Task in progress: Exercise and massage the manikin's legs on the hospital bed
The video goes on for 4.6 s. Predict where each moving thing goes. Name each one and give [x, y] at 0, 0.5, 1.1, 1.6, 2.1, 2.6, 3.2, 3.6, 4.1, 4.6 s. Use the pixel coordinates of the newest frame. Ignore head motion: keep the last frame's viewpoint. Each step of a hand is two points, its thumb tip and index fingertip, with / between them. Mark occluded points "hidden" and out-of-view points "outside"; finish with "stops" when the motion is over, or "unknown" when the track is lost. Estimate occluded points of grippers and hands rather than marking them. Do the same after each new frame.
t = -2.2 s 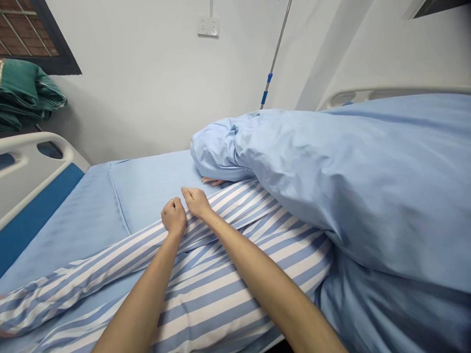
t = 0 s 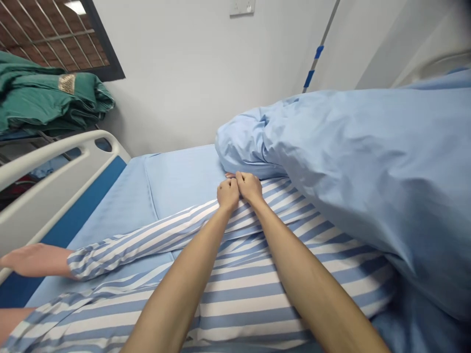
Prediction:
left hand: [235, 179]/[240, 188] [118, 220]/[117, 231] [116, 225]/[121, 236] [108, 215]/[113, 224] [121, 218]/[128, 225] [124, 219]/[125, 231] [131, 215]/[134, 225] [134, 213]/[136, 224] [141, 210]/[146, 220] [150, 210]/[151, 220]
right hand: [239, 172]/[235, 178] [239, 173]/[232, 177] [125, 211]/[131, 225] [112, 219]/[115, 233] [119, 213]/[119, 228] [123, 218]/[125, 230] [130, 209]/[130, 224] [135, 210]/[137, 224] [142, 203]/[144, 217] [156, 203]/[158, 216]

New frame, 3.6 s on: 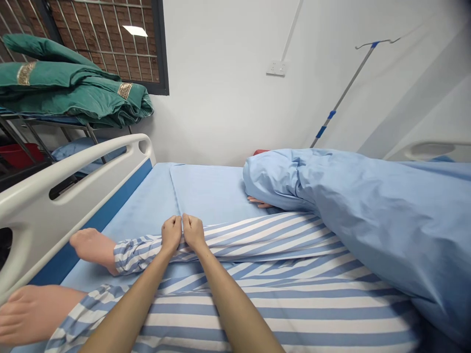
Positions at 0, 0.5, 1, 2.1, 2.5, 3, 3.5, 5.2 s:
left hand: [180, 216]/[180, 226] [188, 215]/[191, 225] [195, 216]/[195, 226] [215, 205]/[216, 215] [221, 206]/[224, 217] [224, 205]/[226, 217] [235, 207]/[236, 219] [260, 198]/[264, 205]
right hand: [186, 213]/[183, 227] [192, 208]/[191, 222] [205, 211]/[202, 224] [227, 205]/[226, 219] [226, 205]/[222, 216] [239, 204]/[238, 217] [240, 202]/[237, 214] [275, 196]/[271, 207]

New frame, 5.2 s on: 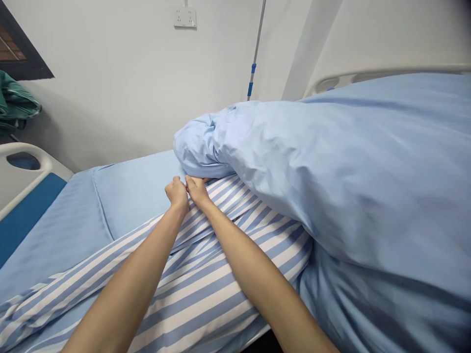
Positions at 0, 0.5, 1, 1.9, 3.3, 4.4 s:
left hand: [176, 182]/[185, 187] [187, 183]/[192, 192] [197, 181]/[202, 189] outside outside outside
right hand: [186, 175]/[187, 189] [191, 176]/[189, 185] [203, 167]/[199, 176] [202, 175]/[200, 184] outside outside

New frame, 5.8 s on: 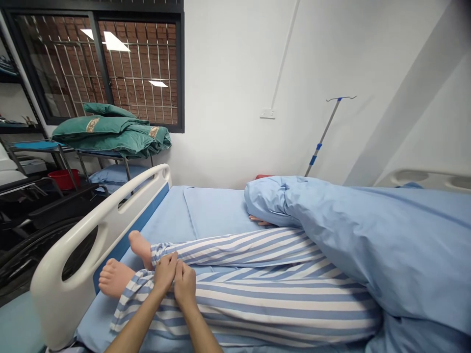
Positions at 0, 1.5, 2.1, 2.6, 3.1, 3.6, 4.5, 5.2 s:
left hand: [176, 253]/[177, 264] [192, 255]/[192, 266] [193, 265]/[196, 273] [197, 267]/[195, 278] [207, 260]/[207, 273] [208, 264]/[209, 276] [221, 258]/[219, 270] [224, 265]/[222, 279]
right hand: [180, 262]/[173, 274] [196, 260]/[188, 271] [196, 259]/[191, 273] [203, 264]/[198, 277] [210, 262]/[205, 273] [211, 262]/[207, 275] [227, 261]/[217, 272] [228, 263]/[224, 277]

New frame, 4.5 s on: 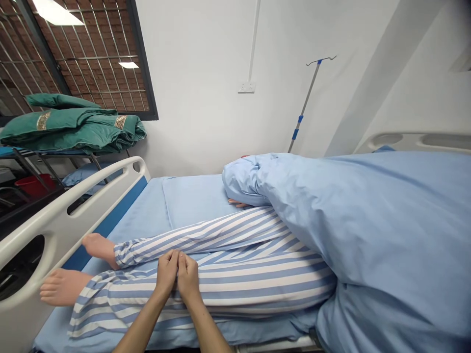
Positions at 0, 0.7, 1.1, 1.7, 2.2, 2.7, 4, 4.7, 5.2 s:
left hand: [179, 251]/[178, 263] [183, 257]/[182, 270] [183, 260]/[181, 273] [190, 256]/[193, 268] [190, 256]/[192, 270] [193, 257]/[187, 271] [207, 255]/[204, 271] [220, 252]/[223, 264] [221, 255]/[223, 268]
right hand: [183, 253]/[174, 265] [183, 256]/[180, 269] [187, 256]/[185, 269] [193, 255]/[189, 266] [193, 253]/[192, 267] [204, 255]/[206, 270] [217, 253]/[218, 268] [224, 252]/[220, 264] [224, 250]/[223, 265]

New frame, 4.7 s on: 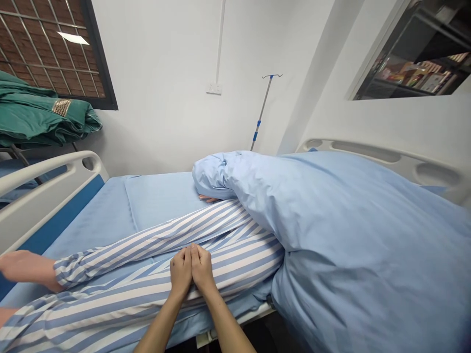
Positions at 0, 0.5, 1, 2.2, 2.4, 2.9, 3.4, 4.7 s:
left hand: [190, 246]/[193, 257] [191, 249]/[193, 261] [194, 250]/[194, 263] [205, 245]/[205, 259] [206, 246]/[206, 260] [215, 235]/[214, 247] [221, 238]/[224, 250] [235, 233]/[238, 244]
right hand: [194, 245]/[189, 258] [193, 243]/[193, 257] [201, 243]/[200, 258] [213, 236]/[215, 251] [217, 239]/[218, 253] [223, 238]/[221, 251] [227, 236]/[225, 248] [241, 230]/[240, 242]

